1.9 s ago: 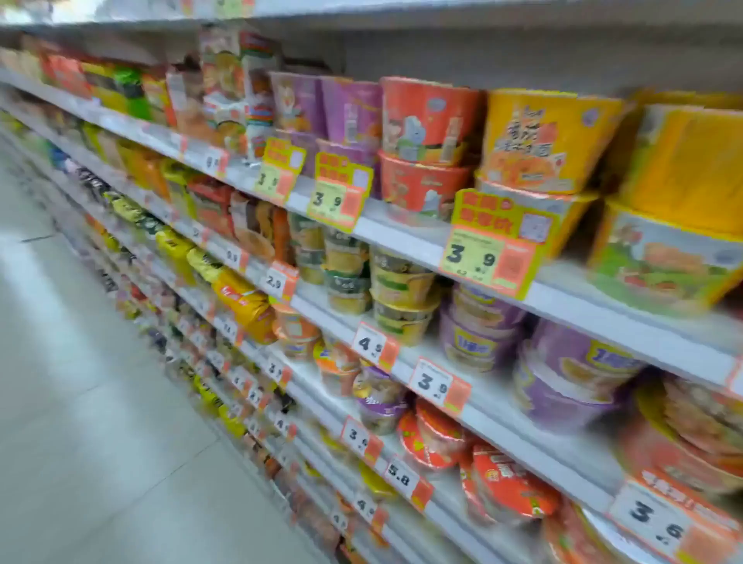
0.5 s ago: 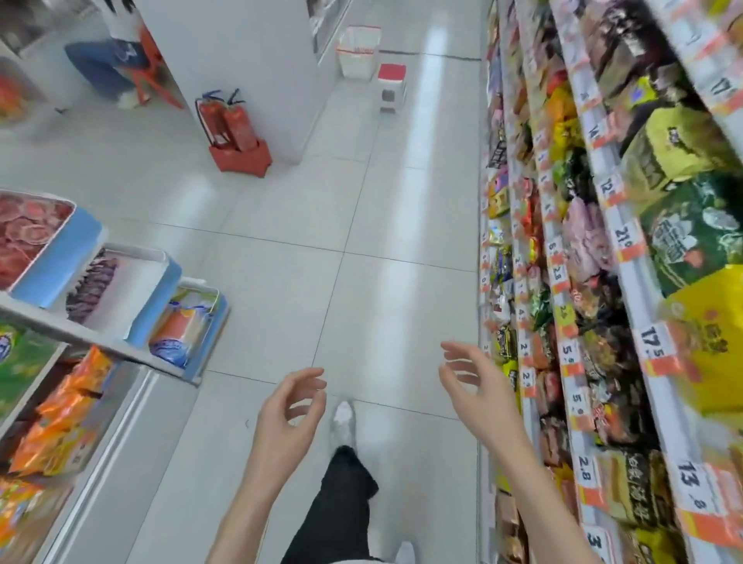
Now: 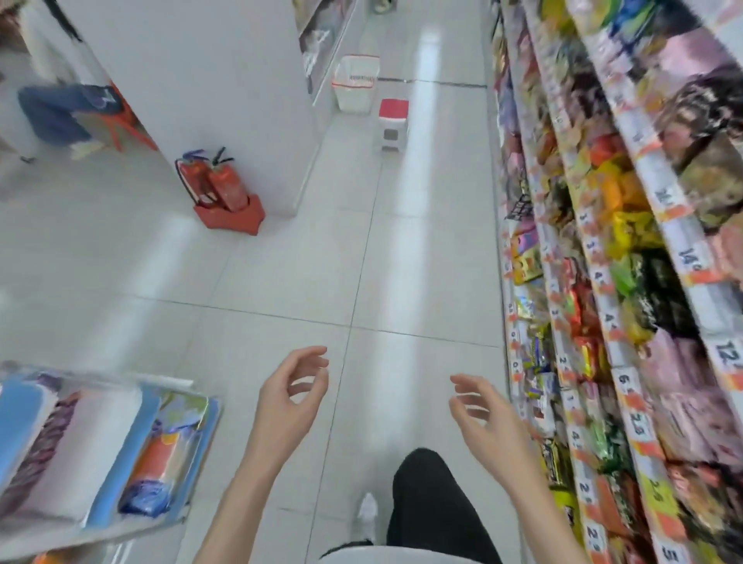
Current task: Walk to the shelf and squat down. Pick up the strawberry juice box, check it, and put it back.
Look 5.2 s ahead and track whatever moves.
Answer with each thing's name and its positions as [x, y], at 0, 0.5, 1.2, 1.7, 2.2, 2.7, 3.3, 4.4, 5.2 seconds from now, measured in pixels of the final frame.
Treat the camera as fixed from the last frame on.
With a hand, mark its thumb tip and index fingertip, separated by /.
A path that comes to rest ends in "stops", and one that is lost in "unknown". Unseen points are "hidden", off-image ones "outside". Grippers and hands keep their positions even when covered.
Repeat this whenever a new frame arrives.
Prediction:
small green and white juice carton: hidden hidden hidden hidden hidden hidden [311, 24] [306, 78] [311, 58]
left hand: [321, 373]/[327, 355] [339, 170]/[341, 156] [336, 25]/[338, 13] outside outside outside [311, 27]/[306, 19] [306, 79]/[301, 76] [311, 54]/[303, 53]
right hand: [455, 402]/[450, 383] [418, 174]/[413, 163] [386, 38]/[383, 30] outside outside outside [315, 21]/[309, 18] [310, 62]/[308, 61] [311, 57]/[305, 57]

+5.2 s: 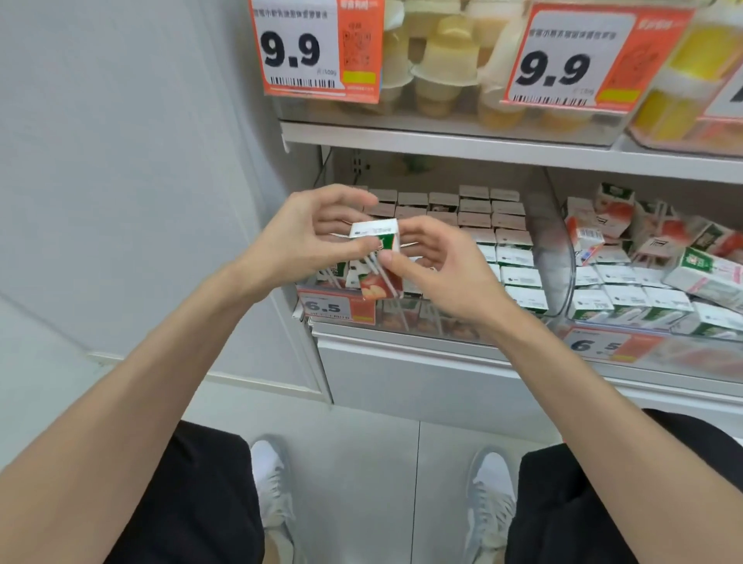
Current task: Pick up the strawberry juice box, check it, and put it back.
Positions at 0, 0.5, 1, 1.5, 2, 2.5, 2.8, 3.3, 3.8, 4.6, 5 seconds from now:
small green and white juice carton: [376, 258] [416, 263] [413, 256] [404, 262] [401, 262] [405, 265] [405, 265] [403, 260] [404, 261] [402, 262] [403, 267]
left hand: [376, 247]/[372, 208] [395, 241]/[407, 243] [397, 241]/[424, 240] [391, 249]/[403, 253] [382, 256]/[398, 248] [396, 265]/[403, 246] [396, 263]/[413, 245] [390, 255]/[390, 251] [385, 269]/[393, 249] [388, 262]/[387, 245] [395, 272]/[394, 250]
right hand: [386, 256]/[387, 234] [427, 248]/[436, 233] [427, 238]/[426, 224] [412, 263]/[411, 240] [418, 265]/[424, 233] [399, 284]/[407, 243] [406, 285]/[430, 228] [401, 287]/[406, 242] [407, 273]/[410, 234] [414, 270]/[412, 247] [412, 278]/[412, 248]

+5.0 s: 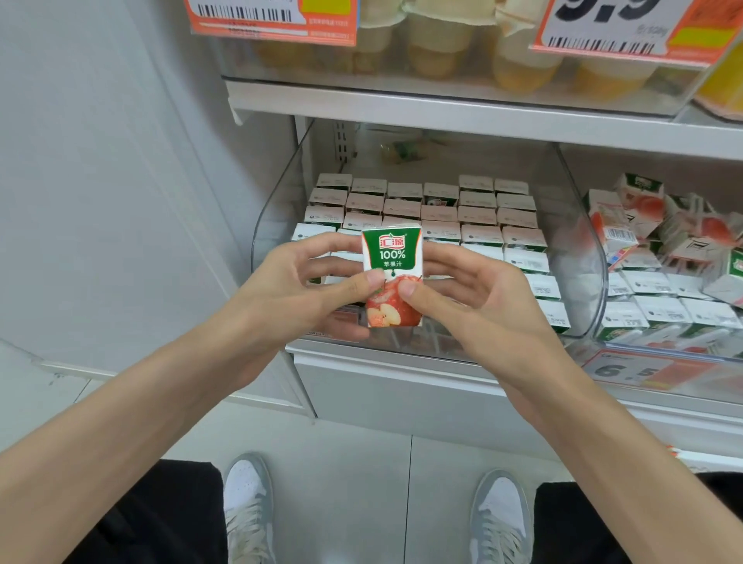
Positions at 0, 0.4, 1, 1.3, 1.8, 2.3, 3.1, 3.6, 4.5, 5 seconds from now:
small green and white juice carton: [392, 276] [401, 270] [402, 275] [405, 260] [400, 262] [400, 262] [392, 258] [389, 277] [315, 253] [299, 288]
left hand: [381, 282]/[381, 252] [381, 307]/[382, 257] [394, 292]/[393, 246] [399, 311]/[397, 231] [390, 282]/[401, 226] [400, 296]/[397, 205] [386, 290]/[389, 234] [382, 265]/[369, 258] [282, 279]/[279, 206] [285, 291]/[298, 262]
right hand: [403, 289]/[403, 250] [407, 302]/[418, 256] [408, 300]/[415, 259] [414, 267]/[423, 225] [436, 238]/[421, 253] [422, 255]/[409, 261] [395, 310]/[403, 234] [399, 281]/[393, 243] [315, 263]/[322, 224] [307, 279]/[301, 276]

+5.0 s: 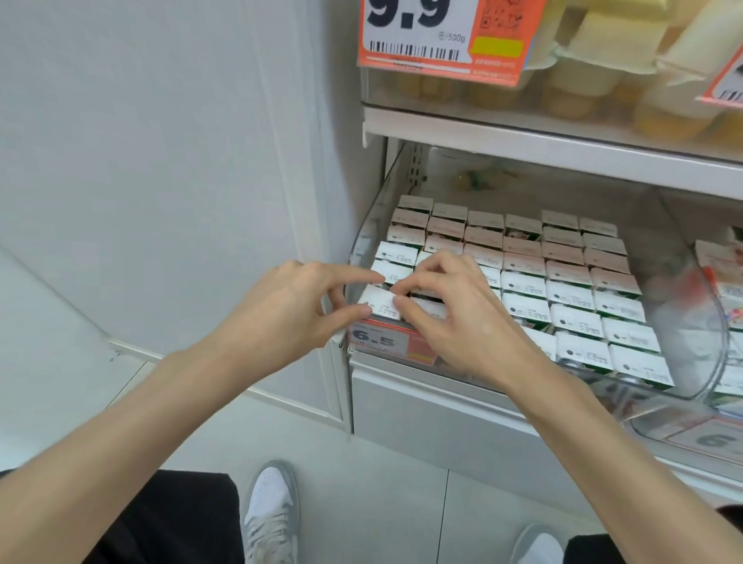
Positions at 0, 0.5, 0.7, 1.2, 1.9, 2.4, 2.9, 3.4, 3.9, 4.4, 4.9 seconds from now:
small green and white juice carton: [428, 309] [428, 309] [430, 314] [465, 276] [534, 283] [521, 289] [519, 280] [499, 280] [508, 287] stops
left hand: [374, 307]/[387, 280] [376, 329]/[381, 292] [379, 326]/[383, 290] [437, 291]/[435, 246] [498, 268]/[511, 263] [491, 277]/[507, 247] [498, 292]/[513, 230] [494, 288]/[476, 274] [489, 290]/[479, 274] [486, 291]/[484, 270] [493, 282]/[476, 275]
right hand: [395, 298]/[386, 294] [436, 327]/[438, 300] [438, 328]/[441, 306] [481, 277]/[488, 250] [562, 276]/[563, 257] [545, 288]/[547, 295] [511, 309]/[526, 263] [499, 318]/[504, 279] [505, 313]/[515, 274] [495, 322]/[529, 274] [494, 325]/[501, 272]

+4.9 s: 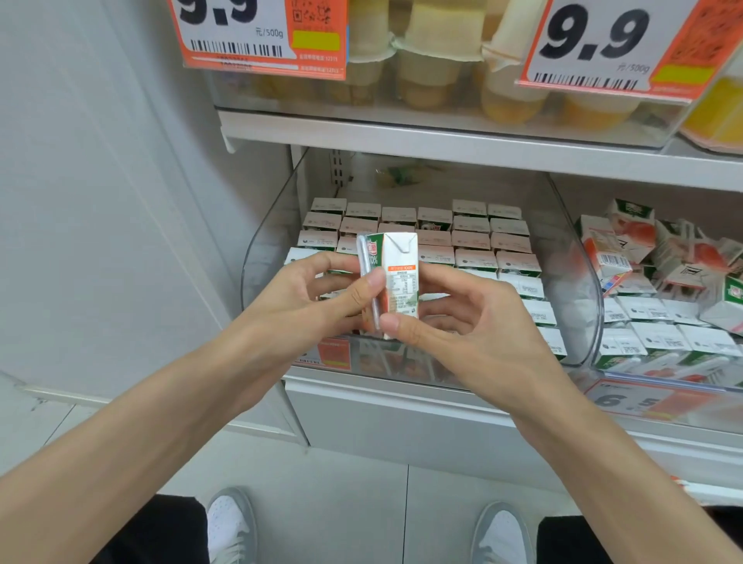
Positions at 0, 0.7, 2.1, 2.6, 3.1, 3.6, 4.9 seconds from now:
small green and white juice carton: [389, 284] [397, 280] [390, 283] [421, 277] [410, 270] [411, 290] [391, 289]
left hand: [378, 278]/[373, 272] [380, 306]/[383, 271] [379, 279]/[374, 230] [393, 274]/[403, 240] [374, 259]/[397, 245] [395, 313]/[390, 273] [388, 309]/[381, 258]
right hand: [384, 321]/[390, 266] [409, 296]/[401, 267] [398, 283]/[390, 263] [446, 260]/[440, 244] [431, 271]/[447, 233] [402, 288]/[402, 259] [410, 294]/[405, 248]

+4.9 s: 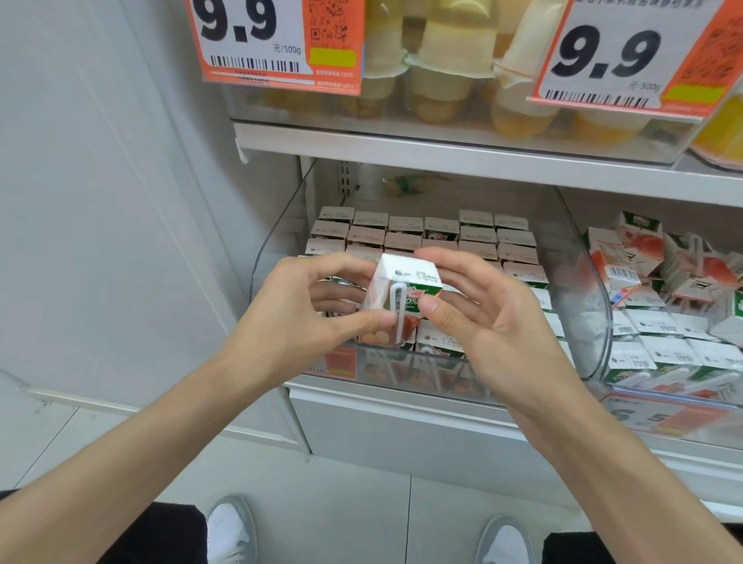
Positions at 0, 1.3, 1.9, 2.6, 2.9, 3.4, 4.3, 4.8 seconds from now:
small green and white juice carton: [399, 299] [340, 310] [345, 329] [345, 329] [345, 329] [345, 329] hidden hidden
small green and white juice carton: [437, 352] [437, 352] [437, 352] [391, 326] [417, 306] [454, 307] [429, 287] [420, 289]
left hand: [396, 319]/[390, 268] [339, 332]/[347, 265] [323, 350]/[340, 286] [353, 369]/[350, 313] [361, 352]/[354, 311] [412, 299]/[418, 260] [405, 296]/[439, 281] [395, 289]/[406, 275]
right hand: [419, 304]/[414, 259] [360, 319]/[354, 292] [366, 329]/[356, 307] [397, 333]/[404, 309] [422, 297]/[425, 257] [451, 280]/[457, 243] [453, 269]/[440, 276] [428, 288]/[421, 262]

